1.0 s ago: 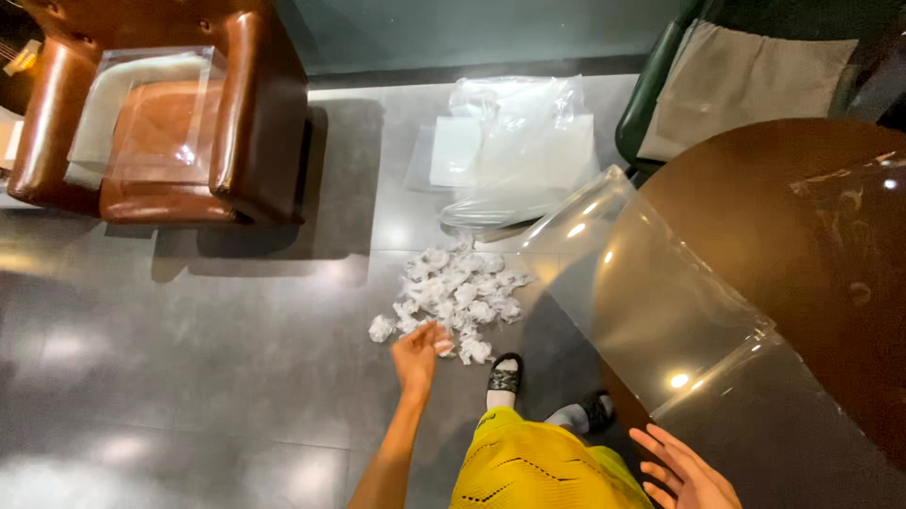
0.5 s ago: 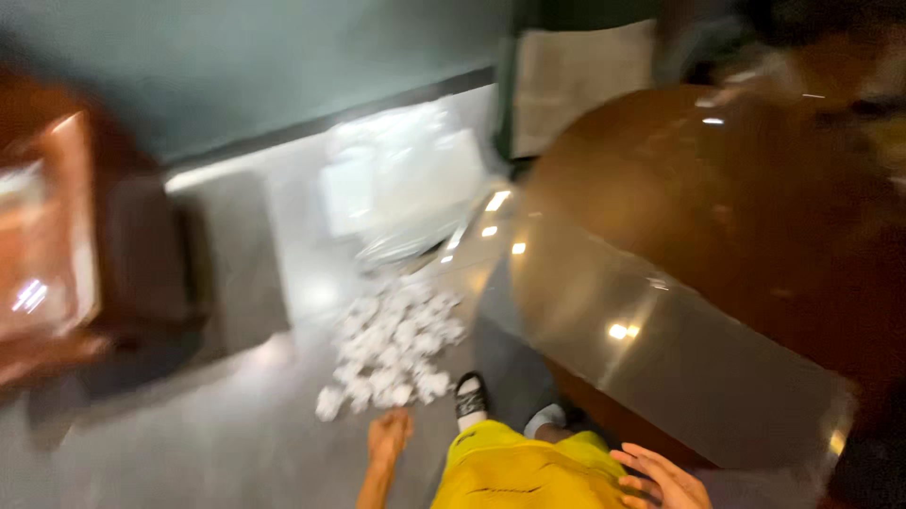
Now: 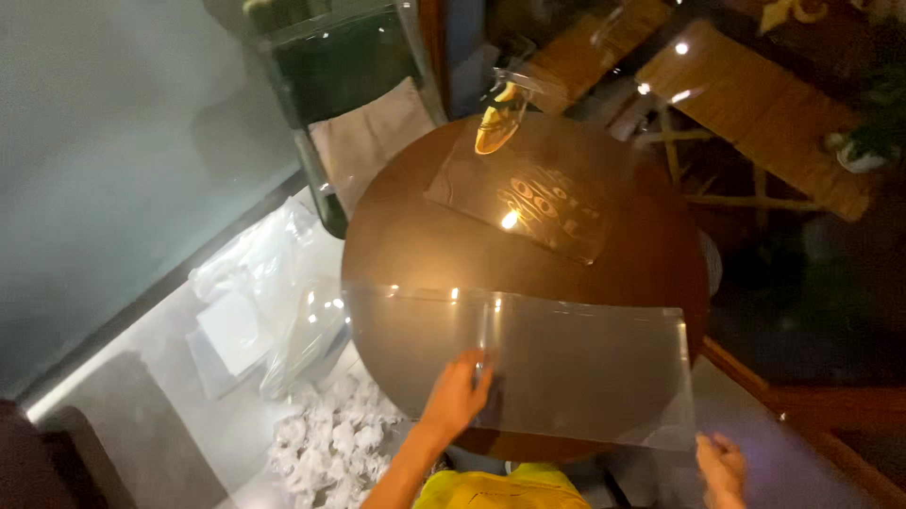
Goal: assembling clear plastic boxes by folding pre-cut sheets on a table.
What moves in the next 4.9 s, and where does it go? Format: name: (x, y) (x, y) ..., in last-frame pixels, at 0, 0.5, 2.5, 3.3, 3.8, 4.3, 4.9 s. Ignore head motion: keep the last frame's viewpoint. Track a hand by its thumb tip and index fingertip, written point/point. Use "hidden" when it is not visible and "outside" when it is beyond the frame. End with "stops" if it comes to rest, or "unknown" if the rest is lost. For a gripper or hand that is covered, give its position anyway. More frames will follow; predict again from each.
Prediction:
clear folded plastic box sheet: (521, 368) (550, 324) (519, 339) (582, 328) (482, 367) outside outside
left hand: (488, 369)/(494, 356) (498, 294)/(485, 264) (256, 344)/(362, 348) (331, 375)/(381, 386) (179, 435)/(421, 358) outside outside
right hand: (699, 434)/(713, 434) (677, 424)/(662, 427) unknown

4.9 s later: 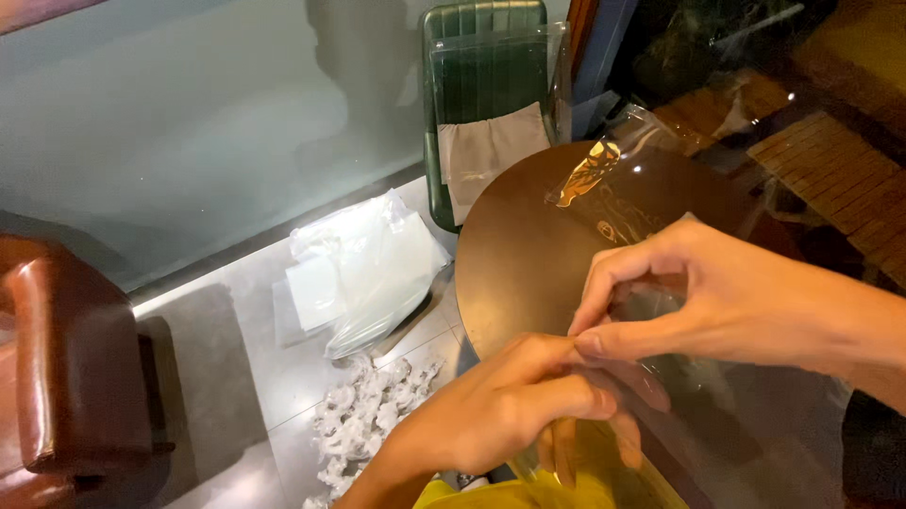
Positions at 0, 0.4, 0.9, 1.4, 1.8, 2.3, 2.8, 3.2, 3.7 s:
clear folded plastic box sheet: (701, 399) (697, 420) (702, 433) (700, 427) (711, 436) (722, 411) (734, 378) (734, 377) (750, 373)
left hand: (611, 400)/(660, 407) (617, 400)/(670, 407) (602, 374)/(657, 380) (597, 339)/(657, 367) (597, 337)/(654, 358) (595, 345)/(645, 359) (611, 376)/(639, 436) (598, 383)/(662, 394) (610, 399)/(666, 412)
right hand: (575, 344)/(577, 355) (580, 334)/(607, 359) (576, 304)/(599, 332) (576, 286)/(590, 310) (601, 281)/(576, 286) (594, 290)/(573, 283) (606, 312)/(611, 332) (647, 313)/(644, 318) (661, 342)/(668, 360)

